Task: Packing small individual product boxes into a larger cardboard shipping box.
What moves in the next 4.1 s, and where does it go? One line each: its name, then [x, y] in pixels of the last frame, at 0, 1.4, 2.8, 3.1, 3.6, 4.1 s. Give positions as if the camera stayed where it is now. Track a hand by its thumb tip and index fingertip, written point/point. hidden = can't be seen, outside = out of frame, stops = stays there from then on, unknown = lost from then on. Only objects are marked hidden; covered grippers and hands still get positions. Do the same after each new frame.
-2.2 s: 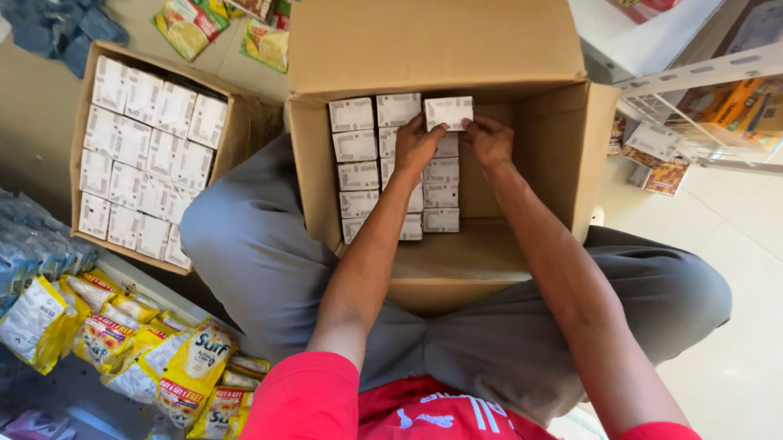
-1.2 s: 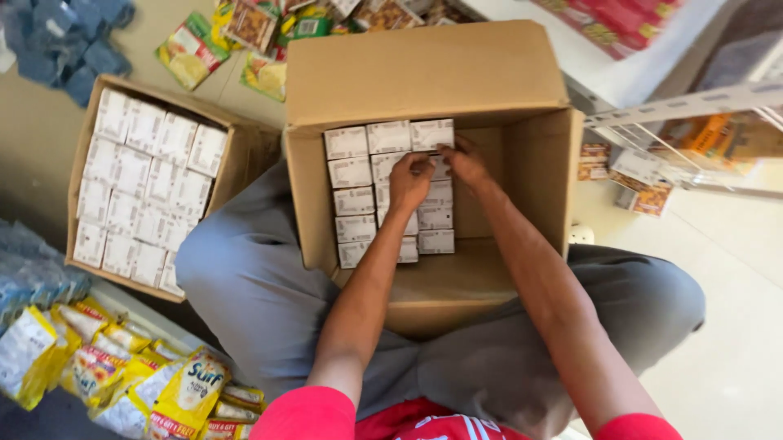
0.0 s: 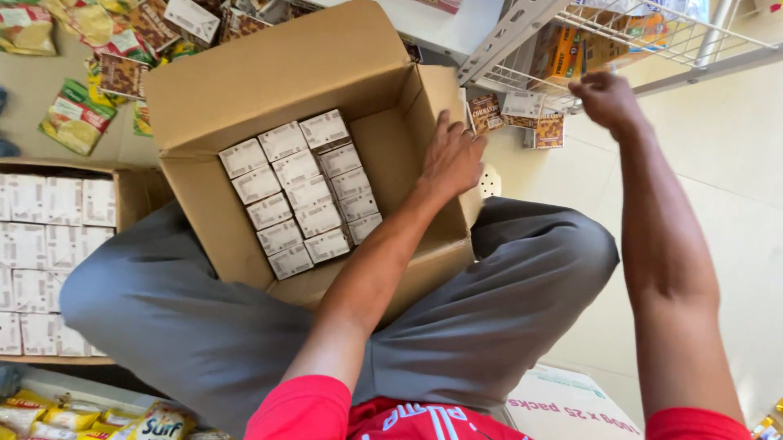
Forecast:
large open cardboard shipping box: [321, 174] [300, 164] [304, 170] stops
small white and brown product box: [522, 108] [514, 121] [337, 123] [343, 148] [345, 155] [342, 156]
left hand: [477, 157]/[479, 144] [469, 147]/[461, 140] [329, 152]/[294, 113] [319, 169]/[301, 138] [321, 172]/[303, 150] [312, 167]/[304, 153]
right hand: [567, 85]/[579, 81] [504, 139]/[536, 118] [346, 113]/[339, 120] [346, 144]/[346, 141] [345, 153]/[349, 147] [342, 153]/[346, 148]

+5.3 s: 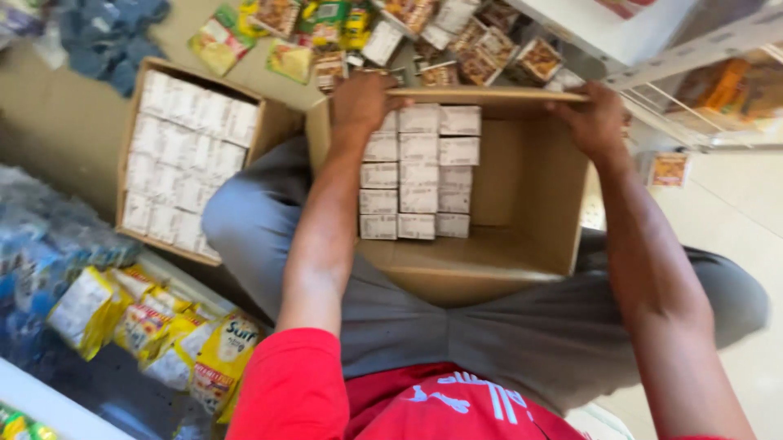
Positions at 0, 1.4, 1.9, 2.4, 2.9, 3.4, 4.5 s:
large open cardboard shipping box: [455, 181] [480, 212] [493, 224] [504, 210] [500, 189] stops
small white and brown product box: hidden hidden hidden [625, 201] [625, 201] [605, 207] [625, 213]
left hand: [410, 109]/[394, 93] [460, 143]/[439, 116] [479, 158]/[452, 126] [628, 202]/[607, 142] [673, 200]/[667, 184] [603, 207]/[597, 193] [654, 216]/[650, 177]
right hand: [544, 108]/[562, 94] [597, 187]/[604, 168] [602, 200]/[612, 206] [663, 222]/[646, 224] [640, 221]/[636, 219] [619, 210]/[612, 204] [647, 218]/[625, 209]

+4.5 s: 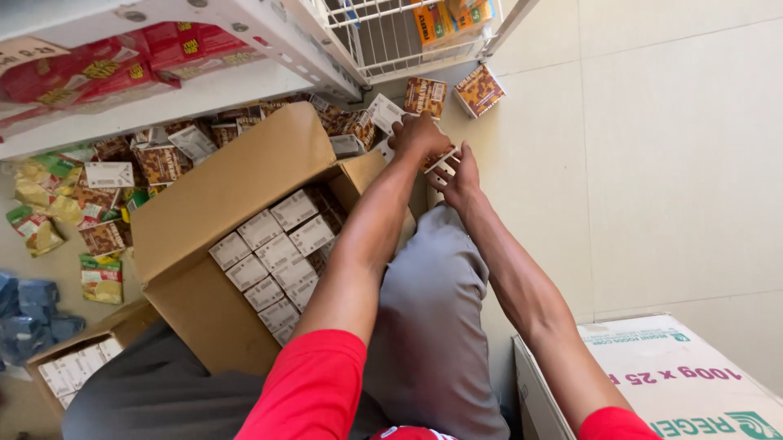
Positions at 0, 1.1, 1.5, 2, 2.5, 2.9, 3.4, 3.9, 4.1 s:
small white and brown product box: [440, 158] [221, 326] [260, 306] [303, 251] [330, 247] [330, 249] [331, 245] stops
left hand: [451, 147]/[427, 115] [206, 336]/[194, 272] [236, 311]/[234, 265] [291, 254]/[282, 236] [317, 255]/[320, 265] [316, 256]/[317, 269] [317, 257]/[307, 256] [313, 255]/[304, 257] [310, 255]/[301, 258]
right hand: [466, 143]/[446, 149] [233, 327]/[231, 272] [256, 292]/[253, 267] [299, 238]/[319, 230] [337, 234]/[348, 227] [340, 237]/[355, 229] [346, 236]/[357, 221] [341, 234]/[349, 222] [342, 232]/[348, 221]

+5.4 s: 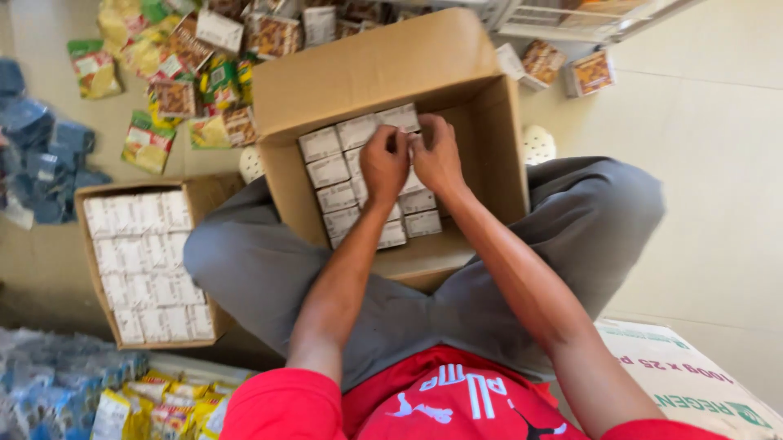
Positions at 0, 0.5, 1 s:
large open cardboard shipping box: [394, 153] [393, 168] [387, 196]
left hand: [404, 130]/[399, 136] [538, 74]/[514, 57] [552, 84]/[517, 87]
right hand: [414, 138]/[427, 119] [746, 124]/[738, 110] [549, 112]/[560, 98]

